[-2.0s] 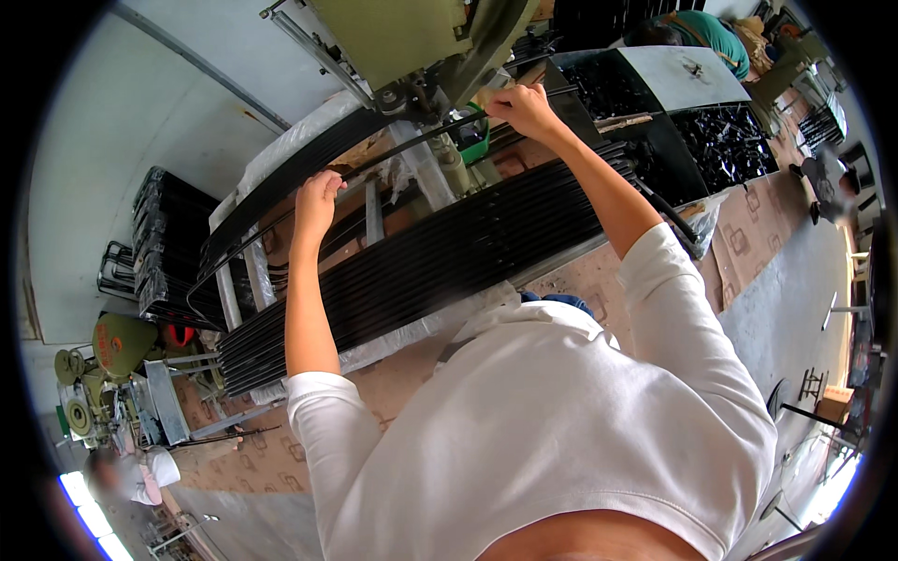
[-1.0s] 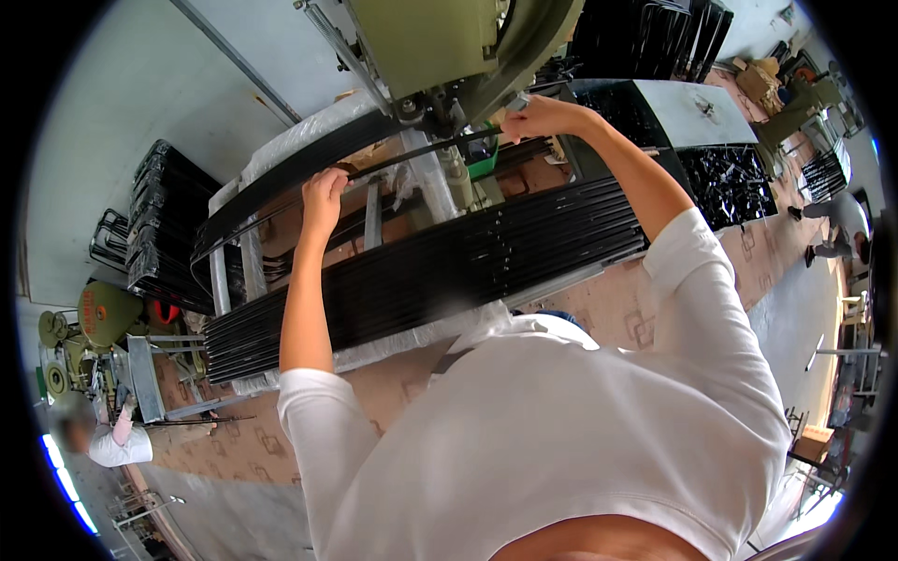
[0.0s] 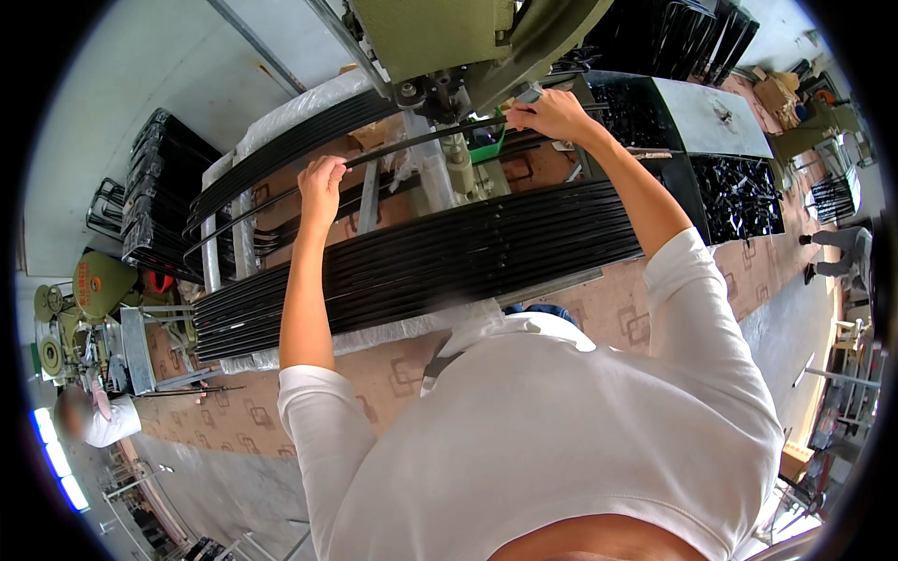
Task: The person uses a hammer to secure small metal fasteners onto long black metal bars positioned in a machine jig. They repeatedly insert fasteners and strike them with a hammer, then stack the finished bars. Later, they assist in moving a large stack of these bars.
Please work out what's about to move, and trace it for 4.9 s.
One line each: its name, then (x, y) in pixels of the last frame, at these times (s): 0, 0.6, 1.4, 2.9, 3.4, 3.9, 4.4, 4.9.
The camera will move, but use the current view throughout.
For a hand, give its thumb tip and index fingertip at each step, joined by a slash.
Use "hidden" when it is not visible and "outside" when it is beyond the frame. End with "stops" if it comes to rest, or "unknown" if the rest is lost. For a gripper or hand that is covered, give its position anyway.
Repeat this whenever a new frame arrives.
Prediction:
long black U-shaped metal bar: (400, 144) (378, 155) (243, 278) (116, 282) (212, 242) (369, 167) (410, 142) (408, 144)
left hand: (345, 162)/(343, 164) (311, 191)/(307, 188) (201, 293)/(200, 288) (83, 270)/(79, 265) (190, 240)/(188, 233) (312, 185)/(309, 175) (355, 163)/(352, 154) (345, 168)/(343, 160)
right hand: (509, 116)/(521, 123) (526, 117)/(536, 117) (347, 249)/(343, 245) (188, 269)/(205, 273) (344, 232)/(364, 228) (535, 143)/(542, 140) (568, 119)/(573, 116) (554, 118)/(560, 113)

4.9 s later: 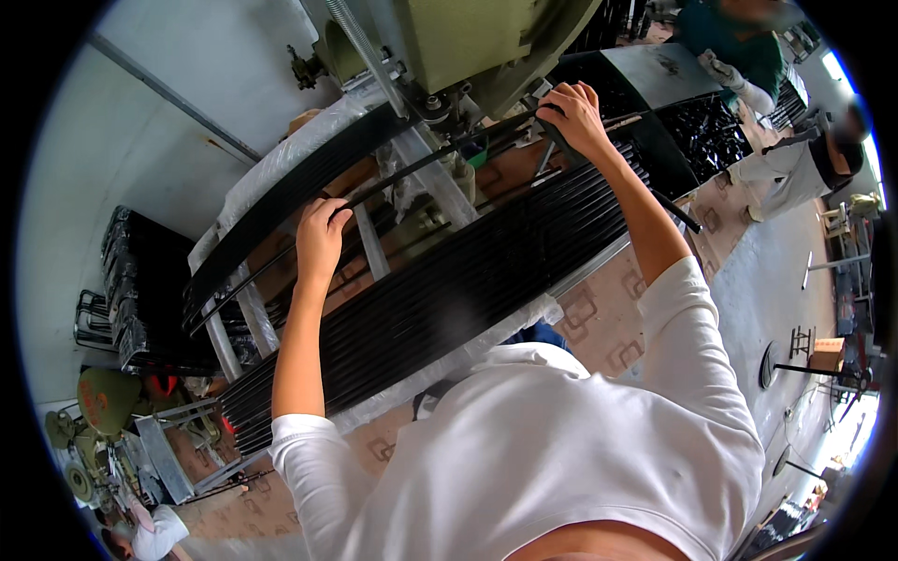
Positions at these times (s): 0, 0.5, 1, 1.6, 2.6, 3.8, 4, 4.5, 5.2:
long black U-shaped metal bar: (414, 167) (451, 160) (433, 168) (441, 161) (431, 167) (431, 165) (431, 167) (423, 170) (423, 170)
hammer with black grip: (672, 209) (672, 209) (672, 209) (672, 209) (672, 209) (676, 182) (696, 176) (685, 157) (693, 156)
small black fastener: hidden hidden hidden (650, 145) (570, 107) hidden hidden hidden hidden
left hand: (348, 209)/(343, 201) (434, 217)/(437, 200) (563, 113)/(554, 90) (559, 116)/(558, 105) (571, 114)/(570, 105) (574, 110)/(566, 105) stops
right hand: (540, 110)/(543, 104) (632, 107)/(625, 104) (634, 183)/(632, 175) (645, 153)/(648, 150) (570, 97)/(572, 109) (645, 176)/(649, 182) (664, 169)/(657, 172) (650, 150)/(632, 143) (657, 147)/(638, 138)

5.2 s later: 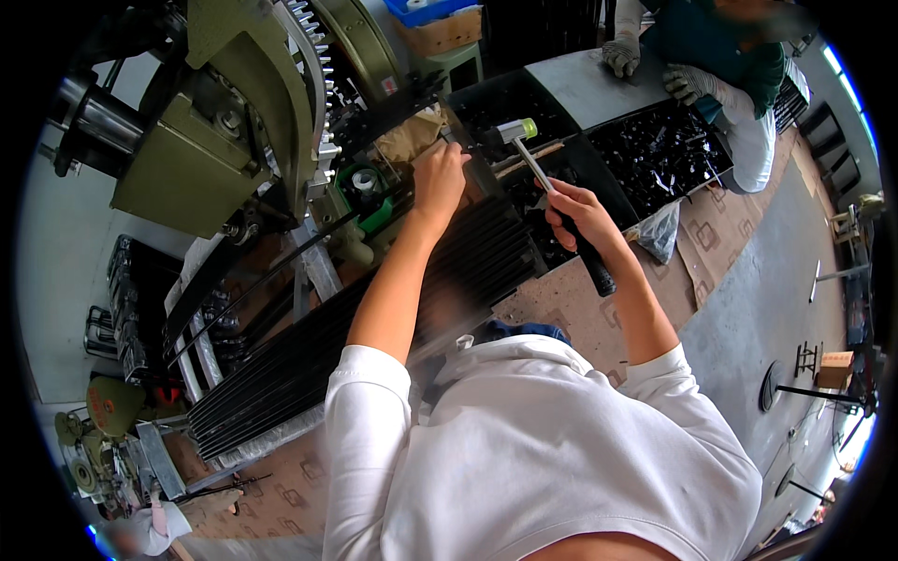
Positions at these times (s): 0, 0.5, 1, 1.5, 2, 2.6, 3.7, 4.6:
long black U-shaped metal bar: (312, 241) (303, 250) (319, 231) (320, 229) (321, 227) (323, 227) (328, 222) (313, 242)
hammer with black grip: (563, 208) (555, 207) (572, 185) (586, 175) (566, 189) (600, 186) (576, 192) (582, 205)
left hand: (467, 153)/(457, 157) (459, 154)/(452, 159) (485, 152)/(472, 150) (484, 151)/(473, 149) (477, 155)/(469, 147) (486, 154)/(471, 142) (483, 151)/(468, 144) (455, 168)/(445, 160)
right hand: (551, 188)/(535, 179) (547, 191)/(531, 182) (575, 173)/(562, 159) (586, 163)/(571, 149) (572, 170)/(559, 159) (593, 170)/(580, 159) (572, 174)/(553, 161) (568, 188)/(553, 183)

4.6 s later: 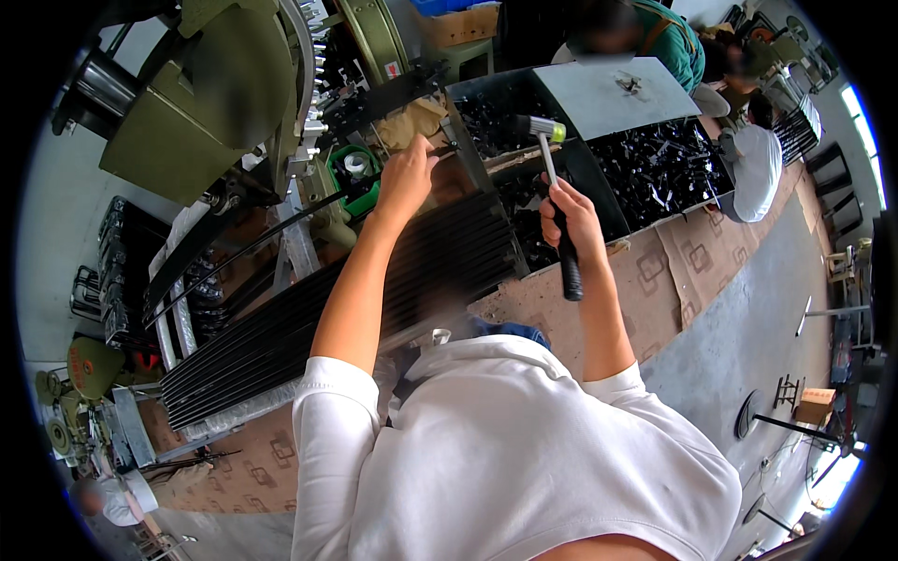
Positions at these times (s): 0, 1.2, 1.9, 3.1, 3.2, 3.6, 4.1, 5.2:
hammer with black grip: (558, 208) (565, 241) (578, 252) stops
small black fastener: hidden hidden hidden (507, 211) (500, 229) (376, 299) (307, 301) (337, 209)
left hand: (434, 158)/(425, 149) (461, 148)/(448, 144) (467, 149)/(449, 133) (483, 213)/(481, 209) (455, 224)/(453, 222) (355, 285)/(354, 277) (291, 288)/(292, 281) (299, 299)/(295, 289)
right hand: (546, 189)/(532, 182) (554, 229)/(553, 236) (620, 158)/(623, 157) (516, 209)/(507, 204) (492, 232)/(486, 229) (388, 318)/(377, 322) (323, 312)/(321, 323) (345, 213)/(358, 224)

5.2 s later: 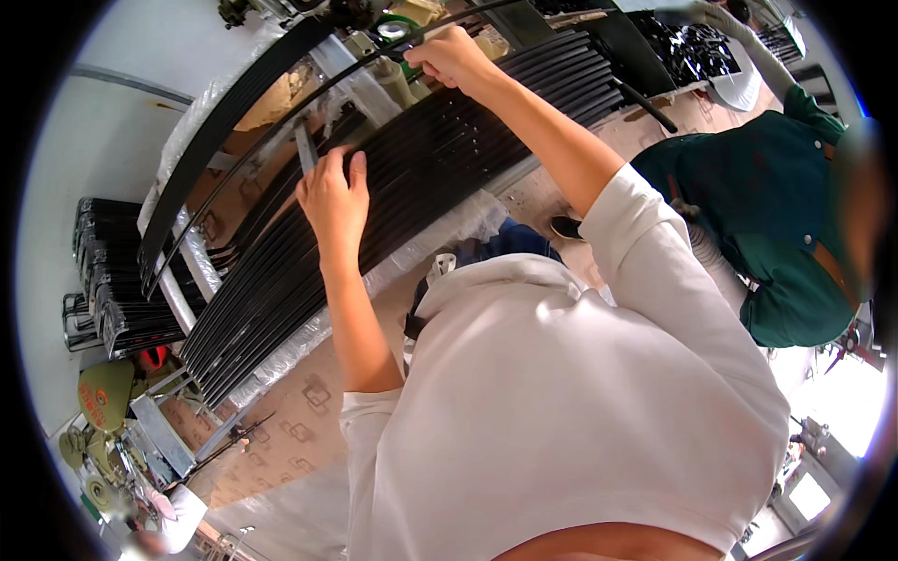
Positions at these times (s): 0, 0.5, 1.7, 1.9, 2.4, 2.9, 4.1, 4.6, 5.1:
long black U-shaped metal bar: (337, 77) (337, 77) (309, 72) (311, 54) hidden hidden hidden hidden hidden
long black U-shaped metal bar: hidden hidden hidden hidden (363, 131) (314, 79) (318, 83) (319, 83) (322, 74)
left hand: (359, 155)/(348, 150) (360, 158)/(347, 155) (204, 169)/(212, 158) (202, 162)/(214, 148) (280, 202)/(279, 211) (226, 159)/(229, 165) (235, 162)/(238, 169) (235, 166)/(238, 169) (237, 150)/(239, 153)
right hand: (408, 57)/(423, 68) (418, 61)/(425, 74) outside outside (463, 64)/(468, 66) (409, 18)/(409, 22) stops

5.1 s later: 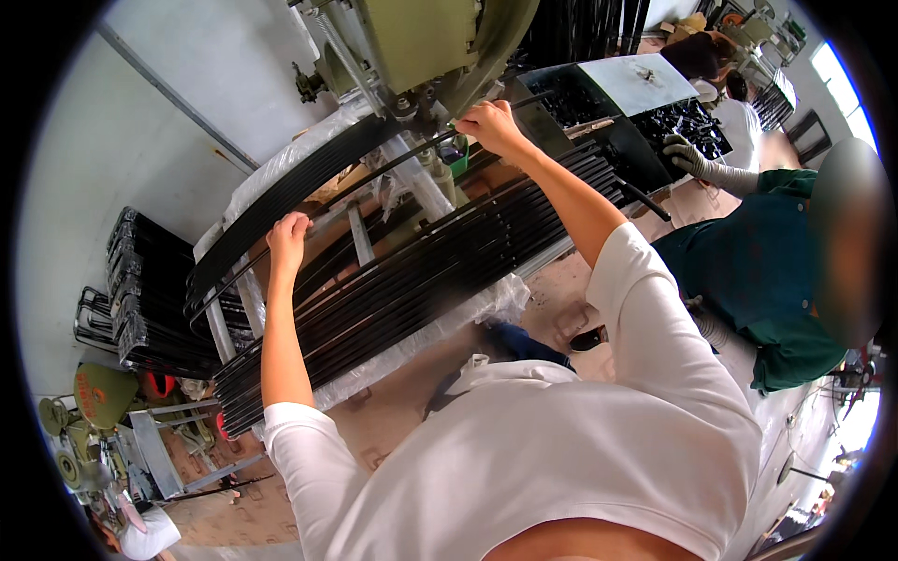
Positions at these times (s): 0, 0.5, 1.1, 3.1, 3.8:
long black U-shaped metal bar: (386, 168) (384, 170) (381, 177) (138, 290) (307, 239)
left hand: (305, 216)/(305, 220) (308, 213)/(310, 216) (314, 217)/(313, 222) (43, 318)/(40, 315) (229, 279)/(227, 271)
right hand: (460, 128)/(461, 131) (462, 130)/(466, 133) (466, 133)/(465, 132) (195, 303)/(200, 305) (445, 192)/(450, 185)

